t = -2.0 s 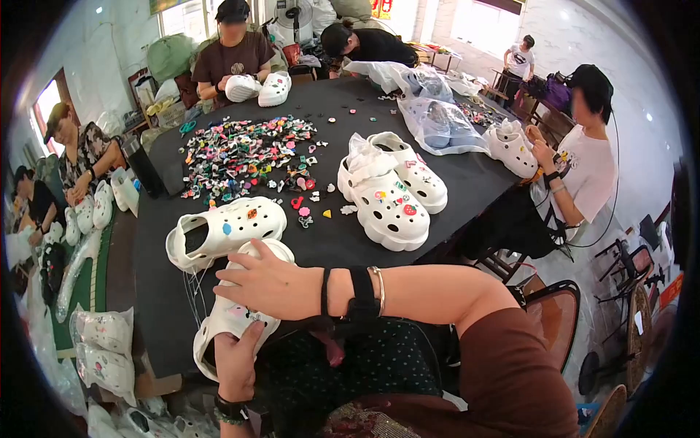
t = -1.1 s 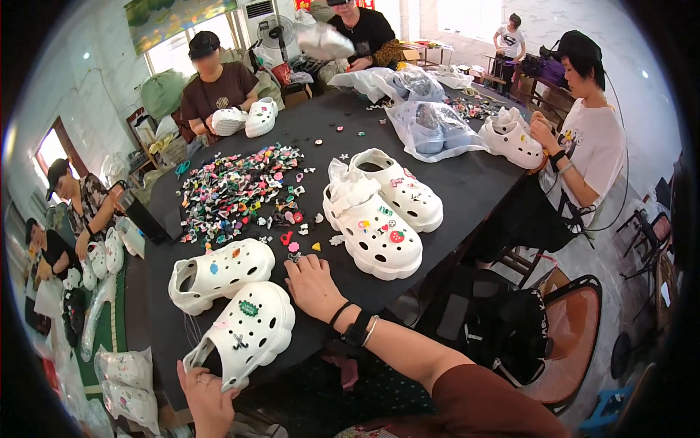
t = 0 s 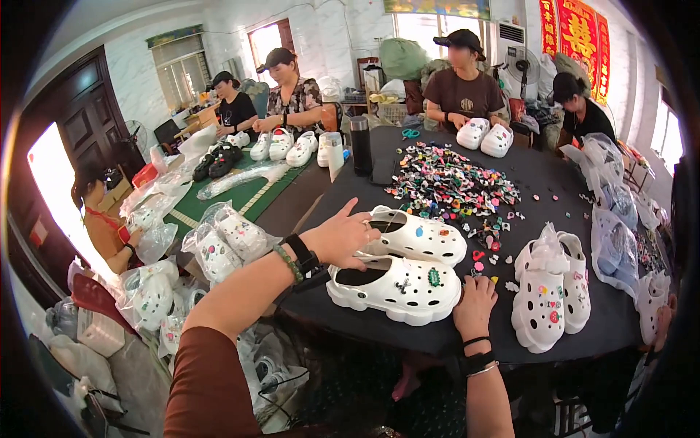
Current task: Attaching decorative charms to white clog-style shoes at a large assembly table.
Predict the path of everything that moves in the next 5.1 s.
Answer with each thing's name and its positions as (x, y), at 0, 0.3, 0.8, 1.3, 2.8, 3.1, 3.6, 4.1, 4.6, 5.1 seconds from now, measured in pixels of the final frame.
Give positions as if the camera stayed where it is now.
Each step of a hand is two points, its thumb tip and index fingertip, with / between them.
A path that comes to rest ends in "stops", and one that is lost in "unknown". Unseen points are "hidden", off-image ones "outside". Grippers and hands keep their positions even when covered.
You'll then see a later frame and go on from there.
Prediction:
white clog with green oval charm: (396, 289) (393, 289) (380, 291) (330, 264) (288, 178) stops
white clog with blue and orange charms: (413, 235) (391, 237) (354, 246) (303, 229) (243, 190) stops
left hand: (363, 264)/(375, 236) (358, 263)/(355, 251) (344, 287)/(329, 275) (294, 263)/(277, 258) (341, 265)/(331, 250) (340, 264)/(331, 250) (339, 264)/(329, 250) (334, 267)/(327, 252) (332, 272)/(325, 255) (307, 263)/(302, 246)

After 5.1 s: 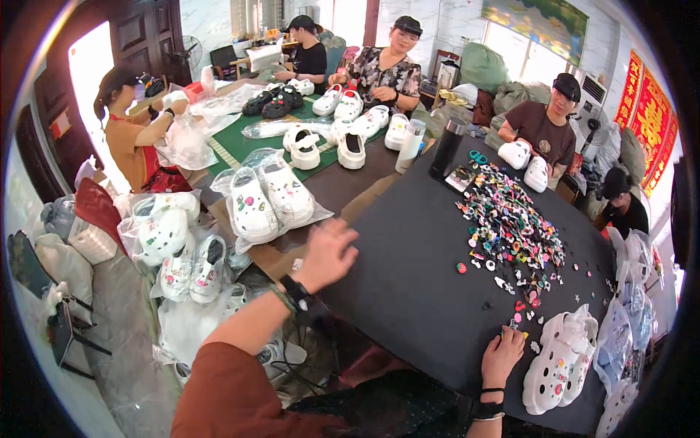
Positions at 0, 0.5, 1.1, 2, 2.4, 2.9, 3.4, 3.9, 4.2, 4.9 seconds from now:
pair of white clogs with pink round and flamingo charms: (269, 197) (274, 197) (292, 193) (419, 288) (419, 290) (421, 294) (415, 307) (427, 316) stops
clear plastic shoe bag: (269, 197) (271, 195) (284, 195) (419, 288) (417, 289) (421, 294) (413, 306) (412, 312) (411, 313) (418, 313)
small green charm: hidden hidden hidden (375, 293) (373, 295) (381, 309) (390, 333) (421, 361) (413, 359) (413, 345)
left hand: (354, 255)/(354, 235) (278, 198)/(264, 173) (266, 169)/(256, 164) (400, 212)/(394, 185) (401, 225)/(387, 210) (393, 209)/(389, 214) (388, 226)/(393, 224) (324, 242)/(329, 229) (350, 271)/(359, 253) (386, 297)/(404, 285)
right hand: (497, 339)/(506, 327) (494, 342)/(503, 331) (492, 340)/(501, 330) (488, 337)/(497, 328) (494, 330)/(499, 324) (463, 346)/(453, 353) (444, 349)/(439, 353) (481, 348)/(481, 353) (486, 344)/(479, 350) (482, 337)/(482, 342)

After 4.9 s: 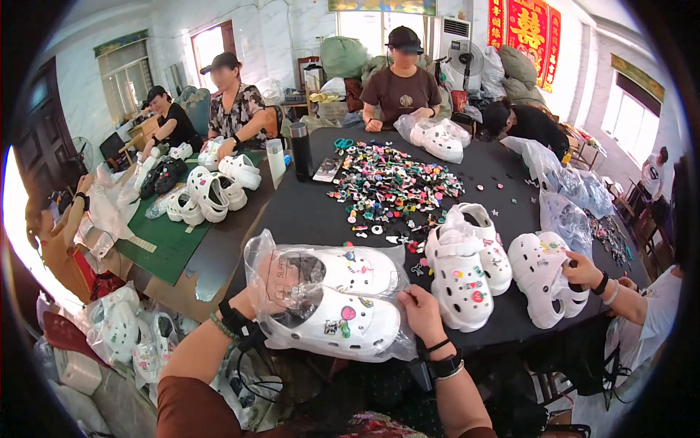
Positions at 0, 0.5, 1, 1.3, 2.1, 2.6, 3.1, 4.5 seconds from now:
pair of white clogs with pink round and flamingo charms: (336, 301) (298, 301) (316, 304) (314, 305) (349, 281) (356, 283) (347, 280) (332, 273)
clear plastic shoe bag: (330, 299) (391, 291) (454, 285) (500, 269) (558, 204) (226, 261) (145, 199) (133, 222)
small green charm: (343, 327) (299, 338) (311, 345) (289, 360) (373, 304) (345, 296) stops
small blue charm: (350, 256) (309, 251) (338, 241) (336, 259) hidden hidden (354, 233) (354, 233)
left hand: (296, 298)/(306, 282) (255, 304)/(259, 289) (277, 304)/(279, 284) (267, 306)/(272, 288) (330, 289)/(326, 265) (281, 287)/(272, 260) (159, 206)/(155, 209) (330, 255)/(331, 259)
right hand: (401, 294)/(404, 298) (470, 259)/(470, 266) (538, 248)/(536, 253) (585, 262)/(587, 256) (495, 286)/(494, 259) (354, 351)/(335, 340) (408, 338)/(399, 328) (362, 344)/(356, 321)

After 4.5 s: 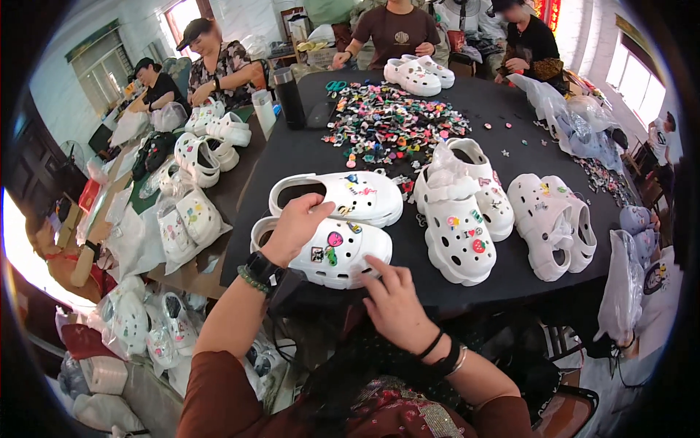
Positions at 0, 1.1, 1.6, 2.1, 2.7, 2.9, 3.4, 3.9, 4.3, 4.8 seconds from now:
small green charm: (330, 256) (309, 255) (309, 255) (308, 256) (321, 233) (352, 200) hidden hidden hidden hidden
small blue charm: (351, 178) (351, 178) (351, 178) (351, 178) (351, 178) (351, 178) (351, 178) (356, 182) (354, 179) (358, 156)
left hand: (328, 206)/(330, 211) (335, 227)/(332, 206) (335, 227)/(331, 207) (335, 228)/(332, 207) (335, 227)/(332, 208) (338, 225)/(335, 209) (343, 209)/(334, 215) stops
right hand: (371, 303)/(361, 278) (334, 268)/(339, 243) (342, 260)/(340, 252) (334, 271)/(342, 249) (346, 247)/(354, 245) (379, 200)/(385, 214) (376, 193)/(378, 168) (362, 196)/(358, 177) (360, 181)/(357, 177) (360, 155)/(361, 160)

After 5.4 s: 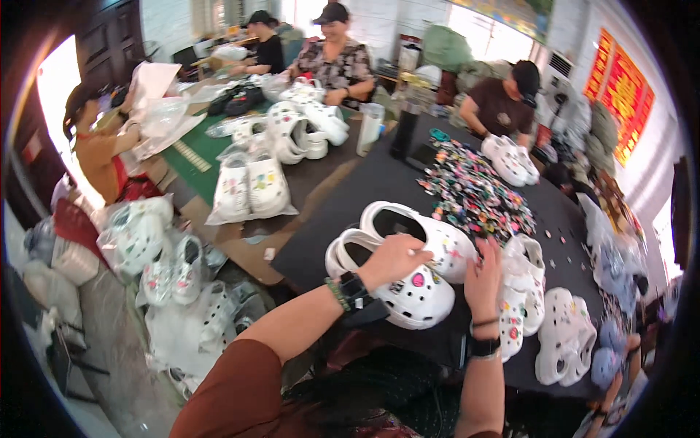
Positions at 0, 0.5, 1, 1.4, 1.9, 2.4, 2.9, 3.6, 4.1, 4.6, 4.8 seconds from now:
pair of white clogs with pink round and flamingo charms: (407, 263) (409, 268) (442, 291) (465, 284) (340, 188) (246, 116) (230, 142) stops
pair of white clogs with yellow crown charm: (250, 186) (250, 186) (250, 186) (250, 186) (250, 186) (250, 186) (259, 190) (288, 197) (366, 257) (355, 258) (361, 259)
clear plastic shoe bag with SLIPPER print: (250, 188) (250, 188) (250, 188) (250, 188) (250, 188) (250, 188) (259, 189) (288, 197) (363, 258) (351, 259) (356, 260)
left hand: (430, 255)/(416, 255) (428, 268)/(415, 257) (371, 260)/(363, 252) (322, 256)/(321, 248) (281, 178)/(277, 181) (244, 124)/(229, 116) (259, 177)/(248, 166) (275, 173)/(262, 170) (366, 211)/(352, 209) (309, 207)/(301, 207) (308, 193)/(306, 199)
right hand: (470, 262)/(479, 241) (453, 308)/(456, 295) (440, 312)/(443, 304) (436, 312)/(438, 305) (442, 314)/(443, 308) (444, 316)/(445, 309) (444, 318)/(446, 312) (440, 315)/(441, 310) stops

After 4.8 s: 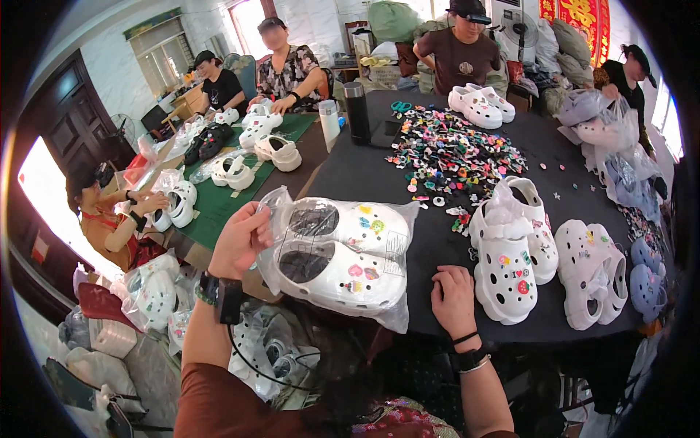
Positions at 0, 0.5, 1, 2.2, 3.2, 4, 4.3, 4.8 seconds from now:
pair of white clogs with yellow crown charm: (341, 254) (342, 264) (342, 264) (350, 264) (383, 287) (379, 274) (384, 277) (398, 279)
clear plastic shoe bag with SLIPPER print: (337, 256) (332, 264) (332, 264) (344, 262) (377, 284) (400, 267) (407, 272) (436, 270)
left hand: (266, 210)/(265, 216) (243, 236)/(256, 237) (241, 250)/(239, 244) (319, 275)/(315, 258) (313, 294)/(333, 290) (306, 286)/(307, 270) stops
right hand: (439, 286)/(438, 280) (436, 286)/(436, 279) (440, 284)/(438, 279) (413, 298)/(420, 284) (498, 256)/(488, 259) (536, 282)/(528, 276) (485, 297)/(483, 294) (543, 284)/(538, 286)

